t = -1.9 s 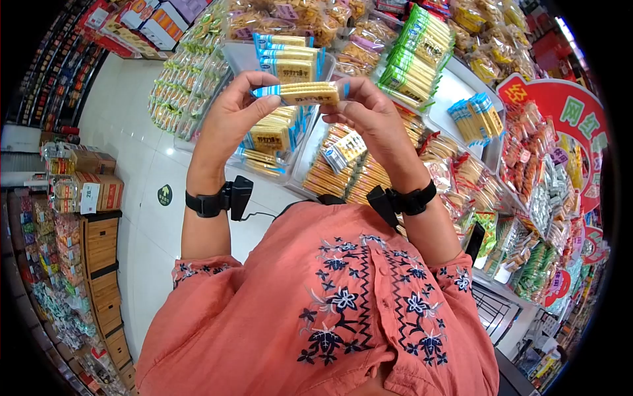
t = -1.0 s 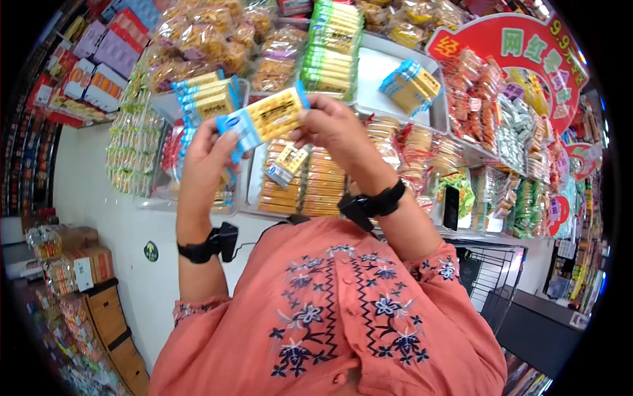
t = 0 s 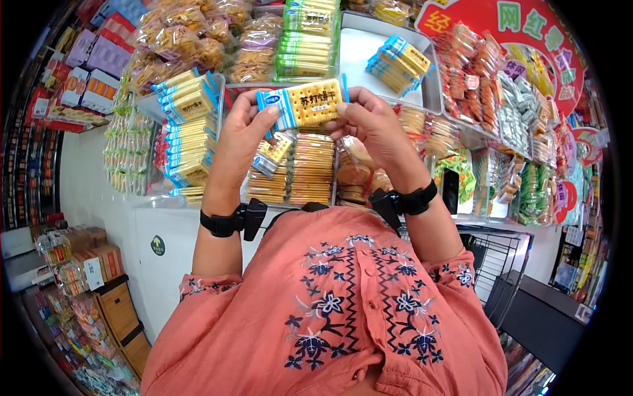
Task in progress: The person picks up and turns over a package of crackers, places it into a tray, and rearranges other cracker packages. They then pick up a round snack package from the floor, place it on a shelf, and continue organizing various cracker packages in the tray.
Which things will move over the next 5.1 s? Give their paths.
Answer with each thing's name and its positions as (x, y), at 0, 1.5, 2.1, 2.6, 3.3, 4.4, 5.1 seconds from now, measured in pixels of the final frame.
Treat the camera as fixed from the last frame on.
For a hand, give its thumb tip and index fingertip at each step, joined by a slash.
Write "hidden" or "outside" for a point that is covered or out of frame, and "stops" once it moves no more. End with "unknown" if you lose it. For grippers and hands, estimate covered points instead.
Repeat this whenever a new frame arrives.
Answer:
blue and yellow cracker pack: (305, 104) (390, 74) stops
left hand: (275, 107)/(274, 98) (369, 63)/(358, 62) (365, 68)/(354, 65) (372, 47)/(360, 47) (397, 27)/(391, 47) (400, 25)/(398, 45) (403, 29)/(402, 43)
right hand: (342, 103)/(335, 98) (450, 71)/(441, 75) (428, 59)/(422, 72) (427, 60)/(418, 73) (424, 61)/(412, 72) (422, 60)/(408, 68) (435, 56)/(419, 62)

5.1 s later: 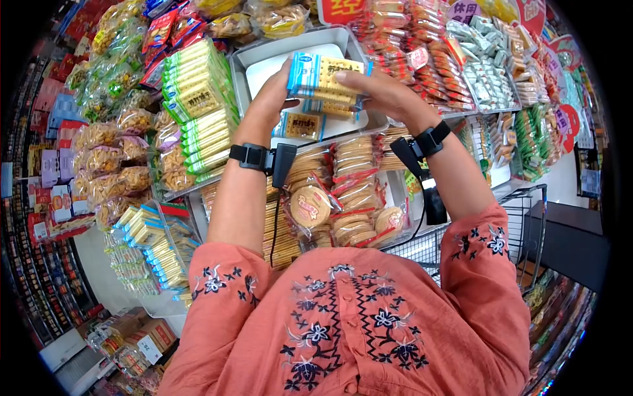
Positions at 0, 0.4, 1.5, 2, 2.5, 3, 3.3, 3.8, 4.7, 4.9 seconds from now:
stack of blue and yellow cracker packs: (326, 79) (337, 88) (334, 87) (335, 84) (328, 106) (323, 148) (333, 173) (317, 108) (294, 78) (294, 79)
left hand: (291, 54)/(305, 64) (306, 57)/(317, 77) (302, 58)/(318, 74) (304, 51)/(314, 70) (284, 75)/(302, 92) (298, 105)/(317, 130) (297, 134)/(333, 155) (299, 96)/(320, 101) (307, 50)/(290, 68) (312, 53)/(288, 58)
right hand: (341, 74)/(333, 81) (350, 77)/(343, 86) (347, 78)/(340, 91) (351, 73)/(340, 81) (357, 89)/(342, 95) (342, 119)/(330, 123) (340, 138)/(336, 136) (327, 85)/(346, 71) (317, 66)/(308, 77) (313, 74)/(308, 81)

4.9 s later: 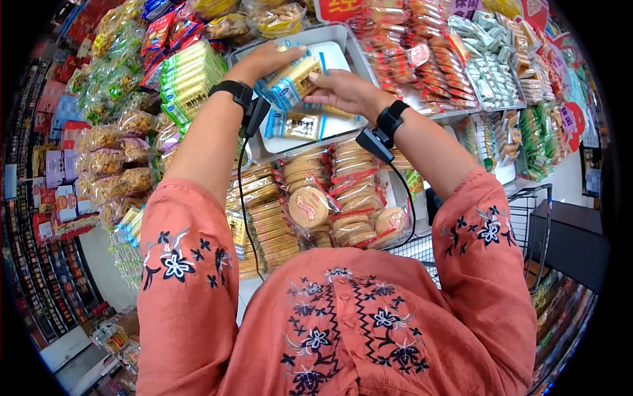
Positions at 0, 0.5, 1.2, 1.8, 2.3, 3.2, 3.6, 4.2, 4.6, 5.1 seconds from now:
stack of blue and yellow cracker packs: (291, 78) (293, 85) (297, 88) (305, 91) (309, 91) (311, 91) (311, 92) (306, 81) (303, 79) (301, 77)
blue and yellow cracker pack: (335, 111) hidden hidden hidden (334, 108) (338, 107) (351, 109) (341, 111) (327, 107) (326, 111)
left hand: (308, 52)/(285, 57) (310, 59)/(286, 56) (315, 65)/(288, 53) (326, 70)/(299, 52) (329, 78)/(298, 47) (318, 100)/(308, 50) (321, 103)/(309, 51) (316, 61)/(291, 47) (310, 56)/(293, 49) (305, 54)/(292, 50)
right hand: (310, 73)/(306, 80) (308, 81)/(306, 86) (312, 87)/(311, 92) (319, 95)/(325, 100) (339, 110)/(346, 94) (347, 116)/(354, 98) (360, 118)/(372, 101) (356, 118)/(354, 95) (344, 115)/(335, 88) (342, 110)/(334, 86)

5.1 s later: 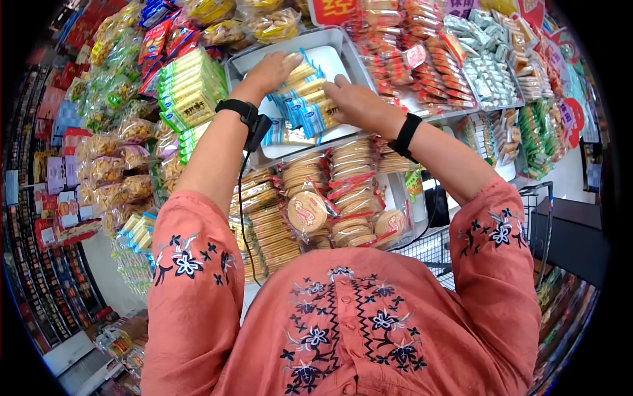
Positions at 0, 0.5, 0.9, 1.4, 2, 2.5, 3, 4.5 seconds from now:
left hand: (301, 59)/(288, 55) (294, 58)/(282, 61) (279, 83)/(271, 86) (290, 92)/(283, 95) (292, 88)/(286, 88) (290, 93)/(286, 93) (291, 93)/(288, 92) (286, 131)/(272, 120)
right hand: (339, 114)/(330, 91) (338, 114)/(329, 88) (340, 118)/(321, 80) stops

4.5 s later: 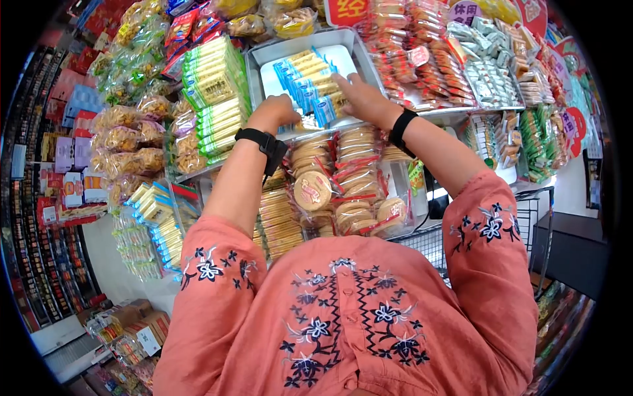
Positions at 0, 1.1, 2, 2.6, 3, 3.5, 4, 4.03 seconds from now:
blue and yellow cracker pack: (304, 123) (304, 123) (336, 106) (335, 110) (334, 111) stops
left hand: (298, 117)/(285, 107) (289, 112)/(282, 121) (315, 104)/(314, 95) (306, 108)/(283, 102) (315, 99)/(290, 95) (302, 56)/(271, 65) (299, 62)/(274, 66) (298, 63)/(274, 66)
right hand: (346, 108)/(335, 75) (344, 108)/(335, 77) (360, 96)/(355, 77) (352, 106)/(355, 86) (347, 110)/(355, 90) stops

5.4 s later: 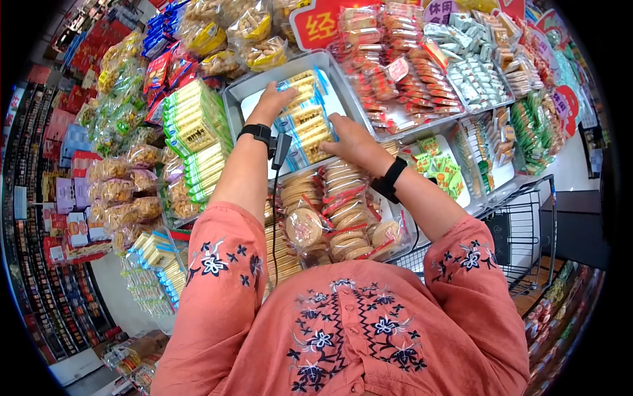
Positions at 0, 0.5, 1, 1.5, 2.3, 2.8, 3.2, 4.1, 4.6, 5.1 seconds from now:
left hand: (298, 89)/(277, 84) (285, 101)/(262, 105) (297, 106)/(278, 106) (300, 105)/(280, 107) (321, 142)/(305, 140) (253, 206)/(235, 181) (235, 281)/(223, 251) (164, 319)/(162, 305) (155, 312)/(155, 300) (155, 307)/(156, 295)
right hand: (324, 145)/(334, 125) (325, 145)/(335, 125) (324, 146)/(334, 117) (324, 143)/(333, 109) (338, 130)/(335, 110) (375, 164)/(351, 153) unknown

